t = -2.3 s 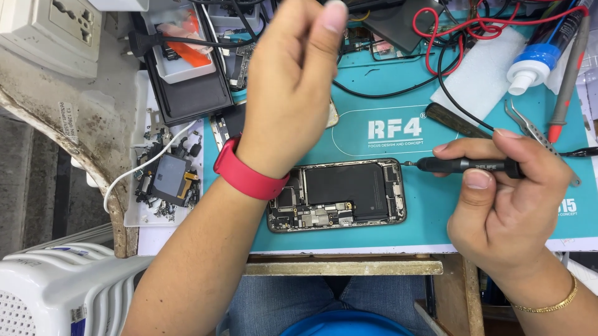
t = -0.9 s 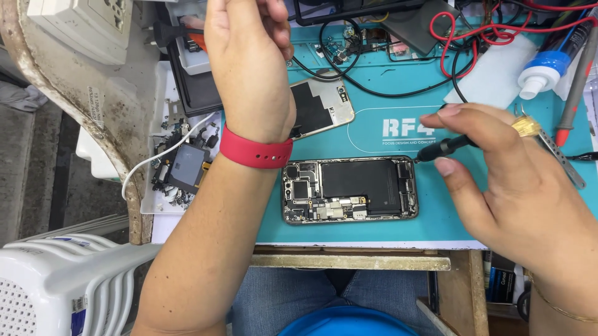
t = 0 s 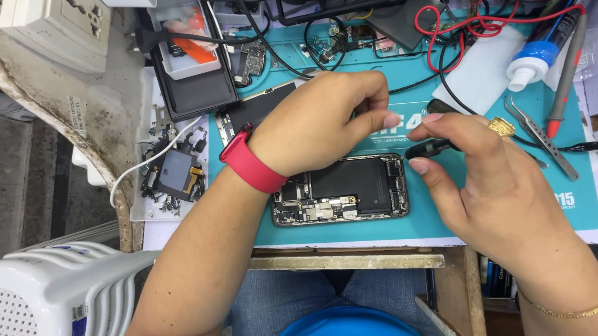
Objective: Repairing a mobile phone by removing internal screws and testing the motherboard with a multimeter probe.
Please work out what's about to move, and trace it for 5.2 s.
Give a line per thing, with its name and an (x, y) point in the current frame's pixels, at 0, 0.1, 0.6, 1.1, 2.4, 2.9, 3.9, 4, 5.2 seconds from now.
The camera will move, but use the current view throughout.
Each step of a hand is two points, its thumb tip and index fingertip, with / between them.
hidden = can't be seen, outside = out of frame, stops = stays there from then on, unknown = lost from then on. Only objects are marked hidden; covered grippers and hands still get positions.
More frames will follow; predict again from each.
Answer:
black precision screwdriver: (437, 147) (442, 146) hidden hidden (445, 142) (434, 146) (416, 150) (420, 148) (494, 115)
left hand: (397, 117)/(374, 122) (389, 136)/(373, 131) (391, 157)/(381, 147) (392, 157)/(382, 147) (360, 133)/(371, 124) (366, 141)/(374, 127) (368, 140)/(372, 129) (369, 141)/(371, 128) (388, 162)/(370, 147)
right hand: (422, 161)/(437, 122) (418, 157)/(436, 120) (455, 148)/(526, 118) (448, 149)/(516, 121) (426, 154)/(460, 106) (423, 161)/(449, 108) (429, 165)/(429, 120) (428, 165)/(438, 119) (494, 137)/(498, 105)

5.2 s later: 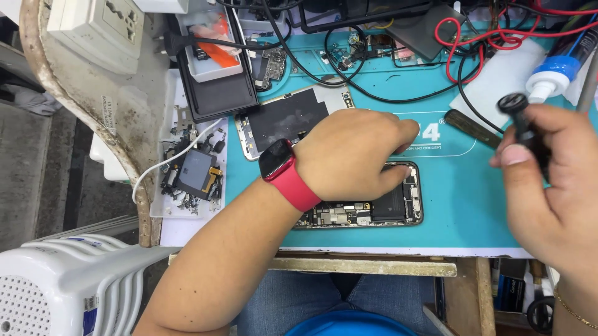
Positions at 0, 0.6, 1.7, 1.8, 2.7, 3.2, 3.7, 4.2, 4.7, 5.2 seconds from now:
black precision screwdriver: (525, 131) (504, 145) (524, 158) stops
curved metal tweezers: hidden hidden (538, 138) (537, 139) (441, 160) (438, 165) (432, 166) (439, 171) (437, 164) (434, 164)
left hand: (403, 170)/(387, 153) (416, 118)/(408, 117) (353, 25)/(352, 48) (355, 36)/(357, 56) unknown
right hand: (514, 149)/(519, 118) (490, 151)/(503, 143) (545, 145)/(541, 126) (545, 145)/(541, 126) (457, 170)/(440, 150) (451, 169)/(439, 166) (444, 171)/(437, 167) (447, 176)/(445, 164) (449, 166)/(443, 161) (448, 166)/(440, 167)

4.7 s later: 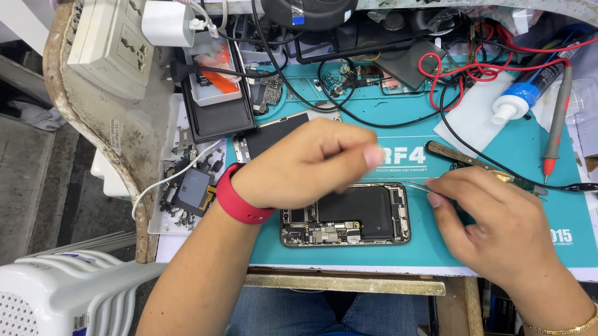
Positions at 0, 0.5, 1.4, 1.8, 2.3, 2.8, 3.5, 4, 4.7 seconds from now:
curved metal tweezers: (424, 189) (422, 189) (417, 190) (420, 189) (418, 190) (422, 190) (417, 190) (412, 189) (411, 191)
left hand: (383, 165)/(350, 188) (364, 185)/(370, 183) (373, 190)/(367, 187) (372, 179)/(362, 181) stops
right hand: (436, 191)/(430, 186) (435, 191)/(428, 192) (436, 195)/(423, 192) (436, 197)/(427, 194) (432, 195)/(423, 193) (434, 195)/(428, 192) (430, 194)/(422, 192) stops

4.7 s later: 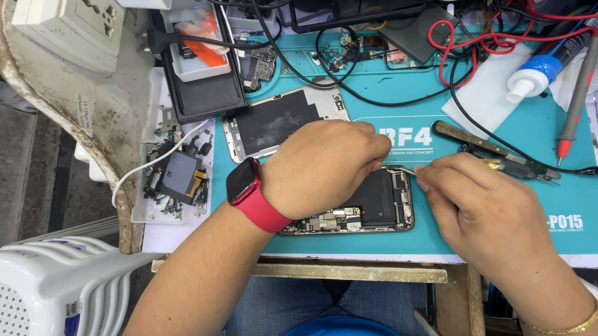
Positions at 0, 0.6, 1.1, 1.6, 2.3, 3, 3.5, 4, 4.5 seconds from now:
curved metal tweezers: (413, 174) (448, 165) (409, 213) (467, 207) (468, 209) (476, 208) (419, 176) (485, 195) (503, 197)
opened phone body with exposed battery and motherboard: (346, 202) (346, 202) (344, 201) (393, 185) (402, 170) (406, 158) (391, 127) (378, 114) (378, 114)
detached phone screen panel: (286, 121) (286, 121) (294, 120) (291, 121) (287, 126) (278, 144) (349, 184) (356, 185) (384, 158)
left hand: (374, 158)/(364, 165) (365, 131)/(369, 137) (332, 145)/(306, 96) (325, 140)/(293, 89) (326, 142)/(290, 90) (298, 107)/(277, 85) (346, 145)/(344, 127) (343, 127)/(334, 123) (362, 115)/(357, 111)
right hand: (432, 178)/(421, 174) (446, 172)/(447, 156) (379, 241)/(419, 206) (422, 218)/(469, 195) (435, 204)/(481, 193) (434, 190)/(482, 187) (404, 164)/(428, 149) (453, 153)/(462, 155) (429, 189)/(416, 171)

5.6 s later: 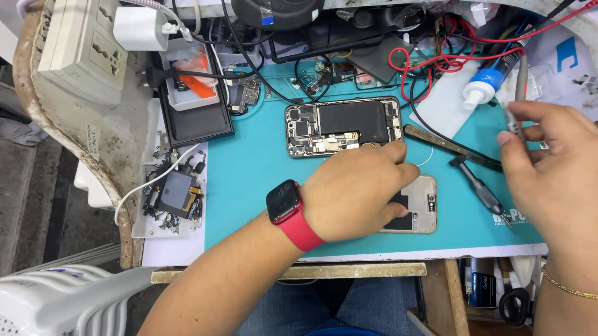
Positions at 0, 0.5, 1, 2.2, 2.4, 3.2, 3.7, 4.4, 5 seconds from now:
black precision screwdriver: (481, 189) (481, 189) (470, 201) (500, 187) (547, 133) (530, 150) stops
curved metal tweezers: (515, 128) (480, 148) (480, 148) (480, 148) (480, 148) (514, 132) (497, 141) stops
grey and red multimeter probe: (520, 98) (520, 98) (520, 98) (520, 98) (520, 98) (520, 98) (520, 98) (520, 98) (529, 127)
black test lead with alligator clip: (522, 176) (522, 176) (522, 176) (522, 176) (522, 176) (522, 176) (500, 192) (376, 188) (294, 196)
left hand: (400, 213)/(397, 187) (405, 164)/(393, 160) (365, 92)/(372, 90) (412, 148)/(409, 140) (406, 134)/(404, 133) (366, 90)/(369, 83) (398, 122)/(398, 123) (398, 118)/(384, 143) (329, 164)/(337, 153)
right hand: (509, 135)/(508, 107) (542, 134)/(538, 114) (478, 164)/(483, 157) (498, 193)/(501, 175) (544, 147)/(548, 118) (546, 148)/(541, 122) (496, 194)/(499, 183) (506, 138)/(512, 125) (527, 126)/(533, 106)

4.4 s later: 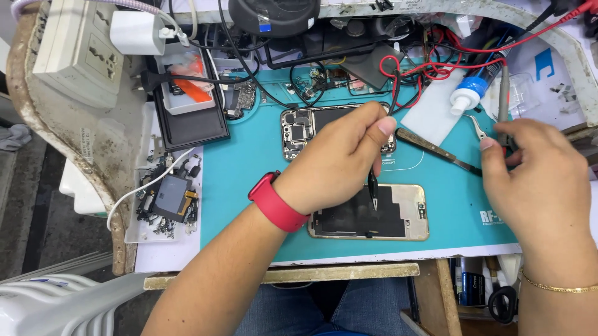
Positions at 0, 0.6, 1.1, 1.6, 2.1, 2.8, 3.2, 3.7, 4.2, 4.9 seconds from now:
detached phone screen panel: (368, 212) (368, 212) (366, 212) (376, 215) (407, 210) stops
grey and red multimeter probe: (504, 110) (510, 132) (431, 194) (421, 201) (503, 152) (448, 147) (450, 154) (448, 160) (435, 167) (433, 169)
black test lead with alligator clip: (373, 189) (306, 194) (294, 176) (314, 190) (343, 213) (352, 171) stops
left hand: (390, 123)/(377, 147) (324, 168)/(331, 157) (314, 149)/(313, 134) (320, 174)/(327, 135) (347, 201)/(352, 178) (351, 180)/(352, 167) (353, 180)/(359, 173) stops
right hand: (490, 142)/(495, 130) (509, 131)/(514, 112) (413, 236)/(433, 207) (410, 246)/(420, 201) (487, 161)/(472, 174) (402, 173)/(412, 158) (402, 177)/(411, 164) (402, 180)/(408, 167) (394, 186)/(399, 176) (394, 186)/(398, 176)

